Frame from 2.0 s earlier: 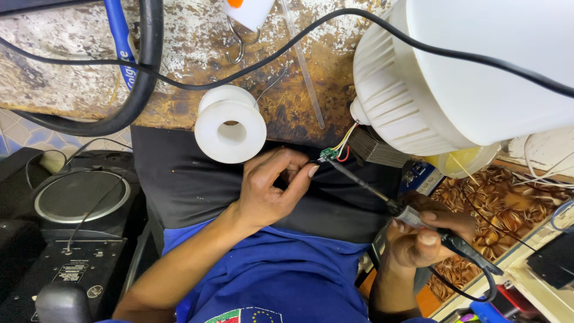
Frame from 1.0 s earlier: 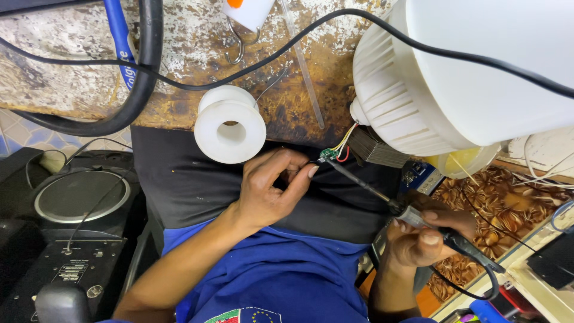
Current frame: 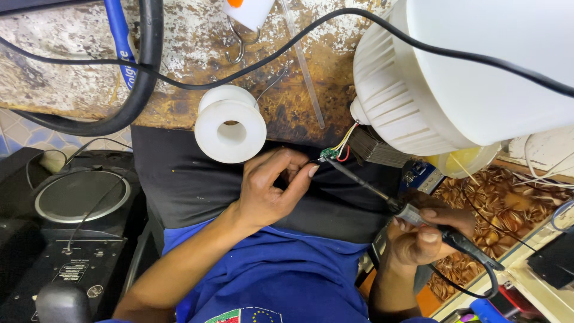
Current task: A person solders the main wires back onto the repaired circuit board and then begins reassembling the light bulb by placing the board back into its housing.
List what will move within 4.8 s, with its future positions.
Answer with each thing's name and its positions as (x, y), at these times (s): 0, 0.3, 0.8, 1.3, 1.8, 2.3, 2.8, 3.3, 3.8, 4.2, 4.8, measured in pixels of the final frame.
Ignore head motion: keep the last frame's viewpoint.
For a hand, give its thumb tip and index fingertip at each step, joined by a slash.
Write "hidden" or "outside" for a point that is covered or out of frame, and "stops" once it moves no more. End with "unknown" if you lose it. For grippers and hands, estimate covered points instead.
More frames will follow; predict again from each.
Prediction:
soldering iron: (411, 214) (410, 217) (410, 223) (405, 222) (405, 221) (405, 223) (405, 222) (411, 228) (422, 236) (424, 235) (423, 232)
right hand: (432, 234)/(435, 224) (430, 234)/(435, 226) (431, 241)/(437, 231) (423, 243)/(431, 232) (425, 244)/(430, 230) (424, 247)/(431, 231) (423, 247)/(432, 231) (433, 253)/(438, 241) (459, 266)/(449, 245) (466, 269)/(456, 246) (464, 266)/(452, 241)

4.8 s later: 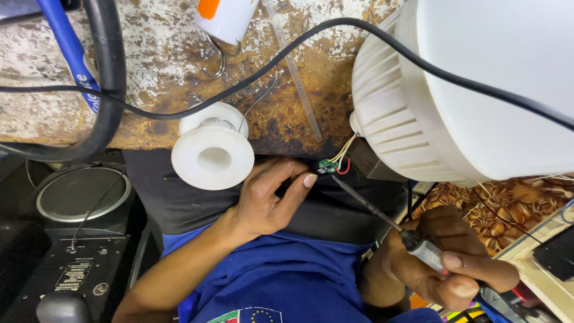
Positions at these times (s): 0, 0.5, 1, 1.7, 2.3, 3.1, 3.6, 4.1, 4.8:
soldering iron: (428, 253) (419, 246) (417, 244) (418, 241) (421, 241) (419, 239) (422, 245) stops
right hand: (472, 297)/(460, 263) (461, 288)/(451, 256) (458, 277)/(449, 258) (459, 275)/(451, 252) (461, 275)/(454, 253) (462, 269)/(450, 248) (463, 280)/(455, 258) (459, 279)/(451, 256) (456, 280)/(449, 255)

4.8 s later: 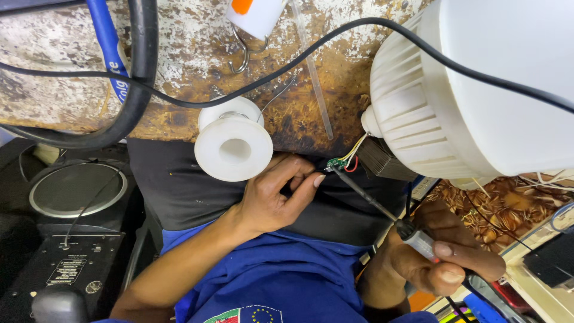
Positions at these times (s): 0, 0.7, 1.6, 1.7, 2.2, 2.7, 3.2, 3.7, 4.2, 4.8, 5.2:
soldering iron: (421, 243) (441, 255) (435, 253) (435, 253) (432, 249) (425, 243) (426, 245) (445, 277) outside hidden hidden
small green circuit board: (335, 163) (333, 166) (332, 167) (333, 167) (333, 166) (333, 166) (334, 166) (334, 164) (332, 170) (334, 141) (342, 156)
small black USB plug: (321, 171) (319, 172) (318, 171) (318, 171) (319, 172) (319, 172) (320, 173) (320, 173) (318, 183) (318, 155) (328, 167)
left hand: (319, 179)/(306, 190) (316, 179)/(307, 188) (314, 180)/(312, 185) (314, 179)/(311, 185) (314, 180)/(310, 187) (315, 180)/(308, 188) (317, 181)/(306, 190) (315, 183)/(305, 192) (314, 206)/(310, 205) (310, 182)/(309, 176) (335, 185)/(335, 177)
right hand: (458, 277)/(451, 255) (489, 292)/(470, 268) (485, 290)/(465, 265) (483, 290)/(464, 265) (480, 285)/(461, 261) (473, 282)/(457, 255) (473, 282)/(457, 258) (494, 322)/(471, 287) outside unknown

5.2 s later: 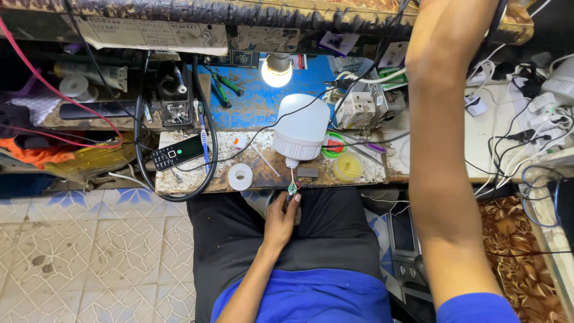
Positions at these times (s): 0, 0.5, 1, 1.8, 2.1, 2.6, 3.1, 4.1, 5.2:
thin black charging cable: (250, 142) (250, 142) (250, 142) (250, 142) (250, 142) (250, 142) (250, 142) (250, 142) (250, 157)
small black USB plug: (290, 197) (288, 197) (289, 202) (295, 198) (295, 199) (293, 199) (296, 197) (316, 173) (325, 164)
left hand: (297, 203)/(299, 205) (283, 204)/(294, 207) (288, 210)/(296, 214) (299, 206)/(303, 206) (290, 192)/(300, 196) (292, 193)/(306, 192) (293, 191)/(308, 190) (276, 198)/(298, 202) (138, 179)/(144, 182)

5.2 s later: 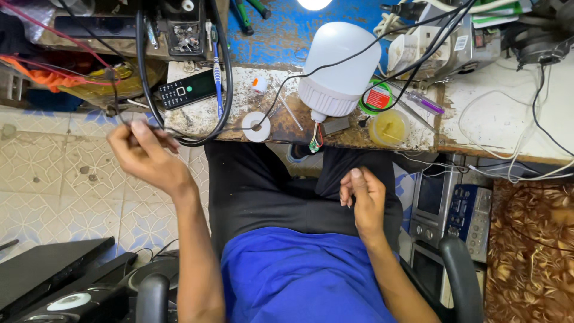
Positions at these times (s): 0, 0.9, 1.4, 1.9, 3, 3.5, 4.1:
thin black charging cable: (272, 108) (290, 106) (287, 101) (287, 119) (347, 136) stops
left hand: (139, 126)/(147, 128) (324, 184)/(330, 187) (308, 155)/(316, 159) (317, 161)/(317, 158) (316, 151)/(319, 164) stops
right hand: (356, 175)/(343, 187) (358, 186)/(344, 178) (345, 182)/(333, 179) (329, 161)/(325, 159) (340, 170)/(326, 176) (329, 175)/(322, 179) (324, 178)/(324, 177)

